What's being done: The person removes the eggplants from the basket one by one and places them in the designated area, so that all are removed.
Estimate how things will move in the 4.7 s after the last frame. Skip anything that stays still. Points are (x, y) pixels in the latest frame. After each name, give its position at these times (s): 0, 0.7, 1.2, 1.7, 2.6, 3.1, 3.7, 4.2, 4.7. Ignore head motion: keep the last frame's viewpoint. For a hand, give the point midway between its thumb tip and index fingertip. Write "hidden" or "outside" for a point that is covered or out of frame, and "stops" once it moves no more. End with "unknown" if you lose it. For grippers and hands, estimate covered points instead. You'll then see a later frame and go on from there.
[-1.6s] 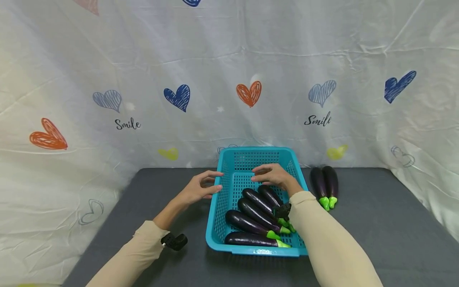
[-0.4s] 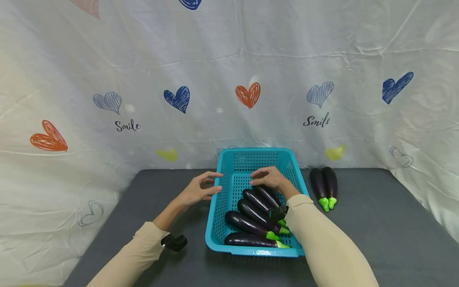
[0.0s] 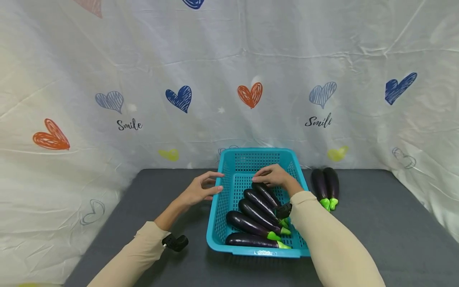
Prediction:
purple eggplant with green stem: (268, 198) (268, 195) (263, 190) (264, 188) (262, 180) (261, 172) (265, 166) (269, 163) (278, 163)
right hand: (252, 179) (252, 180) (252, 179) (252, 177) (253, 167) (254, 159) (260, 154) (266, 150) (276, 150)

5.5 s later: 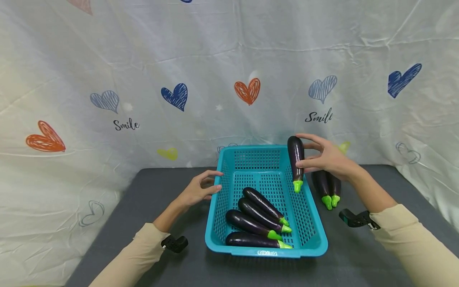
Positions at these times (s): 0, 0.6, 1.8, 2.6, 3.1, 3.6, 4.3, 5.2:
purple eggplant with green stem: (297, 163) (322, 163) (351, 175) (351, 181) (346, 182) stops
right hand: (296, 150) (323, 149) (352, 163) (350, 171) (345, 171) (349, 169) (331, 143) (290, 145)

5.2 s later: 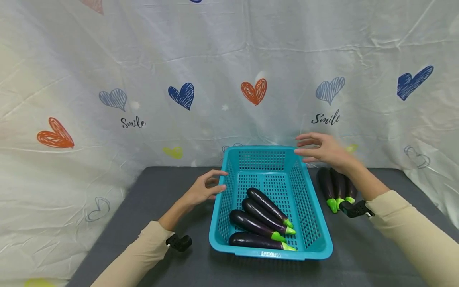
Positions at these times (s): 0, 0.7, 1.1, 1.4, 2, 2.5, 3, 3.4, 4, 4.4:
purple eggplant with green stem: (268, 206) (268, 206) (268, 206) (268, 206) (268, 206) (268, 206) (266, 203) (265, 202) (261, 192) (261, 190)
right hand: (296, 146) (261, 147) (247, 159) (242, 162) (239, 174) (243, 186) (246, 192) (246, 189) (248, 174) (250, 172)

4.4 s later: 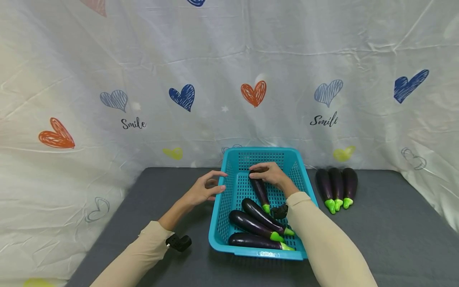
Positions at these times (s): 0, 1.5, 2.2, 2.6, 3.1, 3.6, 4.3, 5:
purple eggplant with green stem: (260, 191) (256, 174) (257, 163) (262, 161) (270, 158) (284, 150) (300, 155) (332, 156)
right hand: (249, 173) (250, 161) (256, 150) (260, 148) (269, 145) (284, 137) (301, 142) (333, 141)

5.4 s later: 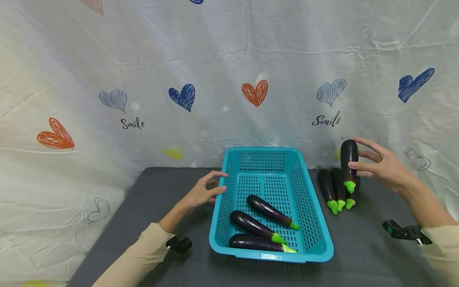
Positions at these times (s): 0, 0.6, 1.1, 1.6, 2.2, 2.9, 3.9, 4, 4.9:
purple eggplant with green stem: (349, 165) (365, 177) (372, 184) (371, 187) stops
right hand: (351, 150) (367, 163) (370, 171) (369, 175) (366, 175) (369, 169) (336, 160) (334, 161) (293, 150)

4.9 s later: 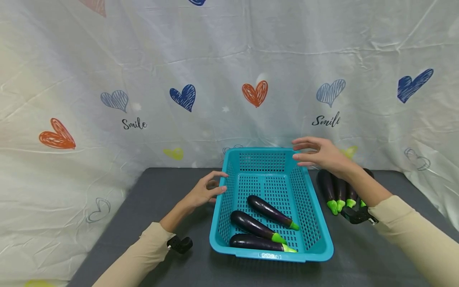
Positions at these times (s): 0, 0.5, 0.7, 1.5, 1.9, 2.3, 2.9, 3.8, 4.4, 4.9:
purple eggplant with green stem: (271, 212) (271, 212) (271, 212) (271, 212) (271, 212) (271, 212) (267, 212) (262, 201) stops
right hand: (294, 150) (272, 148) (264, 153) (248, 174) (245, 178) (245, 186) (246, 195) (247, 181) stops

